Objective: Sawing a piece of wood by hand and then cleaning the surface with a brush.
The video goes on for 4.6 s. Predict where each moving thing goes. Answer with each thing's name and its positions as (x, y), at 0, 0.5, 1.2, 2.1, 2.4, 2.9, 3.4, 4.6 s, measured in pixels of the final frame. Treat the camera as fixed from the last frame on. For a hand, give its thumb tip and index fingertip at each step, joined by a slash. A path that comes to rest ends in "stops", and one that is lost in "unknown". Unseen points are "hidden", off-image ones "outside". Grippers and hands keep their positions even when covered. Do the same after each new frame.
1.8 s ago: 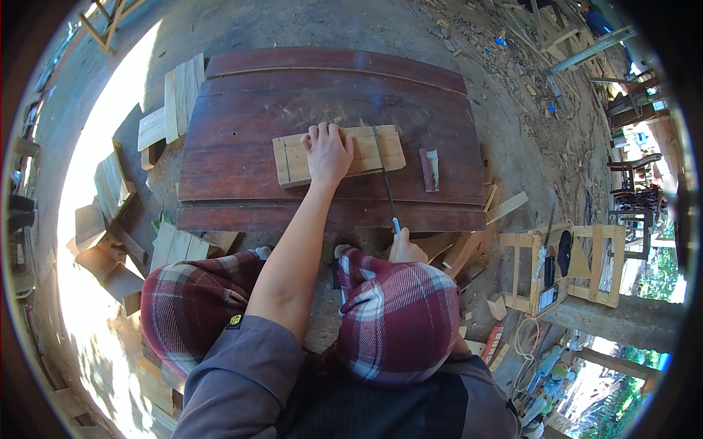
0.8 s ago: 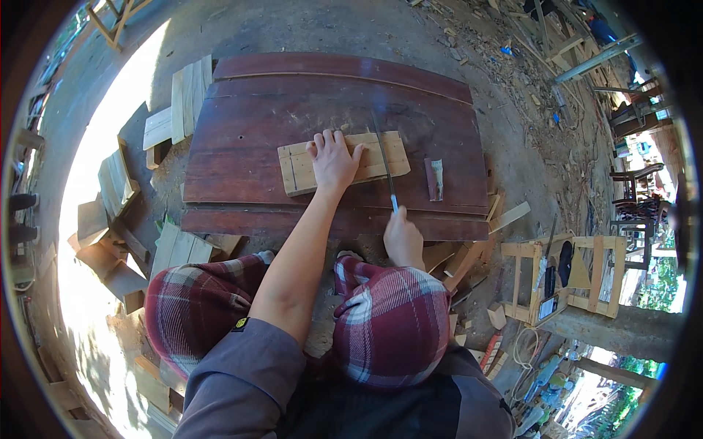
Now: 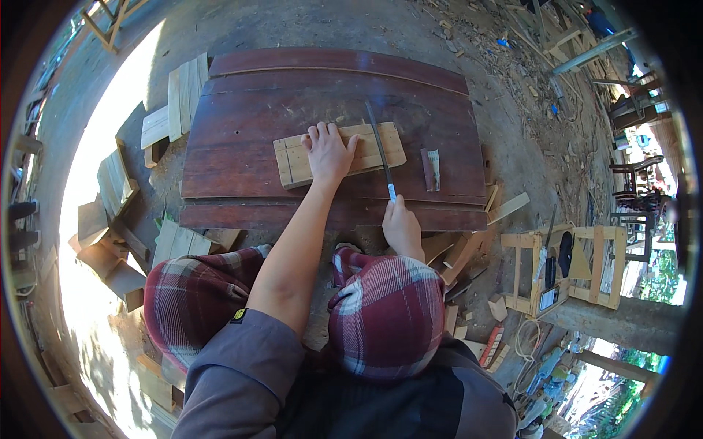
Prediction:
hand saw with light blue handle: (383, 158) (391, 190) (385, 174) (383, 154) (385, 194) (380, 160) (389, 191) (385, 164)
right hand: (390, 207)/(396, 209) (399, 240)/(405, 242) (394, 219)/(401, 222) (387, 196)/(394, 199) (393, 243)/(400, 246) (378, 200)/(386, 203) (395, 237)/(403, 241) (392, 209)/(399, 213)

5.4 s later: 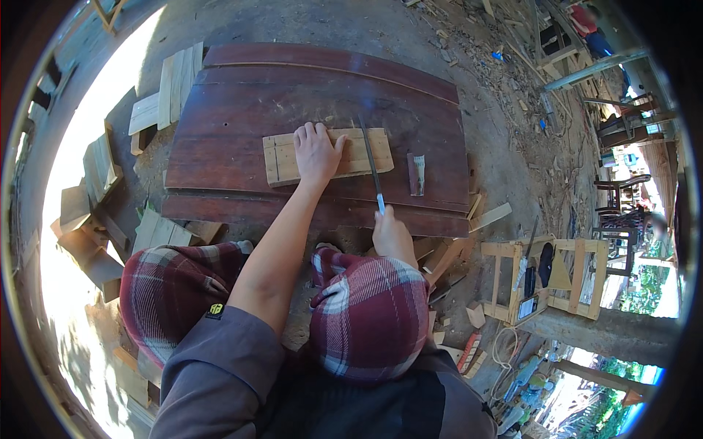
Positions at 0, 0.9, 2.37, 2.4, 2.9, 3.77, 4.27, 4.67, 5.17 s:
hand saw with light blue handle: (373, 172) (374, 158) (375, 173) (373, 165) (381, 182) (375, 165) (373, 161) (374, 160) (378, 181)
right hand: (379, 215)/(386, 220) (377, 203)/(384, 206) (381, 214)/(386, 218) (379, 207)/(384, 211) (392, 234)/(397, 237) (384, 210)/(389, 211) (377, 203)/(383, 206) (380, 205)/(386, 206) (386, 230)/(394, 230)

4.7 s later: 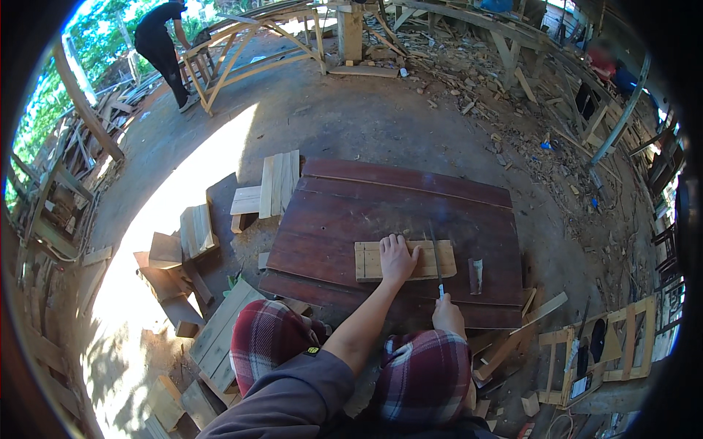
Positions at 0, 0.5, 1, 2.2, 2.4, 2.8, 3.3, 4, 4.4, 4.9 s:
hand saw with light blue handle: (437, 266) (440, 283) (438, 277) (438, 269) (438, 263) (438, 283) (437, 287) (438, 291) (435, 262) (439, 299)
right hand: (441, 303)/(446, 304) (445, 323)/(452, 324) (441, 314)/(448, 315) (439, 301)/(443, 304) (439, 297)/(443, 300) (442, 318)/(446, 320) (439, 327)/(443, 329) (438, 331)/(444, 332) (437, 298)/(441, 299) (440, 337)/(445, 339)

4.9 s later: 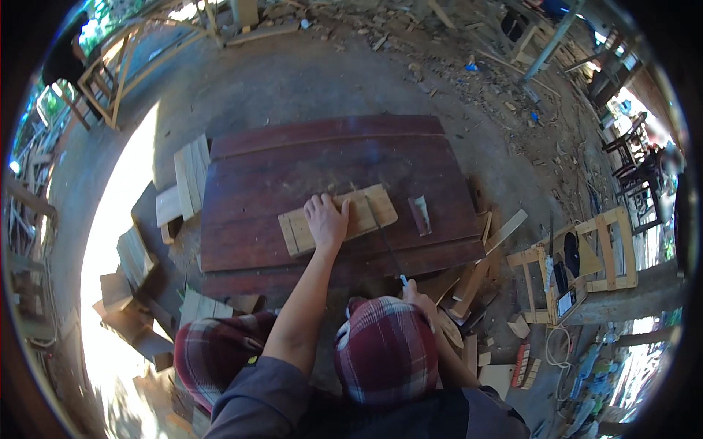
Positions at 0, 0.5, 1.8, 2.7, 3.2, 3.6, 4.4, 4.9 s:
hand saw with light blue handle: (389, 249) (380, 232) (374, 220) (374, 214) (379, 221) (386, 241) (382, 217) (392, 247)
right hand: (402, 289)/(409, 290) (392, 272)/(397, 272) (387, 258)/(391, 257) (388, 255)/(393, 254) (393, 259)/(399, 259) (399, 284)/(406, 283) (390, 257)/(396, 258) (407, 282)/(413, 281)

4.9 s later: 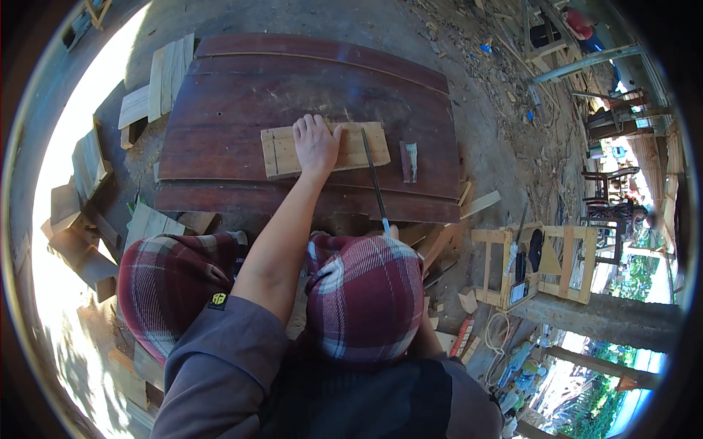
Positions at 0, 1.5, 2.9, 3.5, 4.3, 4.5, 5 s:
hand saw with light blue handle: (376, 187) hidden (372, 165) (371, 149) (371, 156) (371, 194) (375, 171)

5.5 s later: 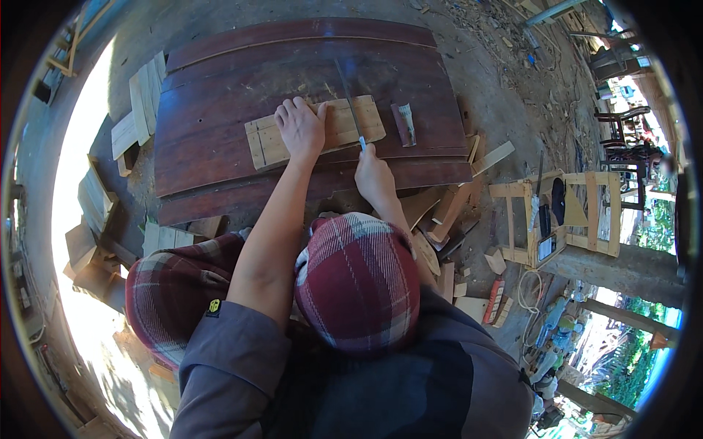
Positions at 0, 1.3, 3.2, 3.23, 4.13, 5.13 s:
hand saw with light blue handle: (354, 115) (360, 134) (369, 163) (365, 160) (354, 120) (371, 163)
right hand: (365, 161)/(370, 159) (380, 182)/(384, 182) (384, 211)/(388, 214) (381, 208)/(385, 211) (366, 166)/(372, 170) (381, 209)/(387, 214)

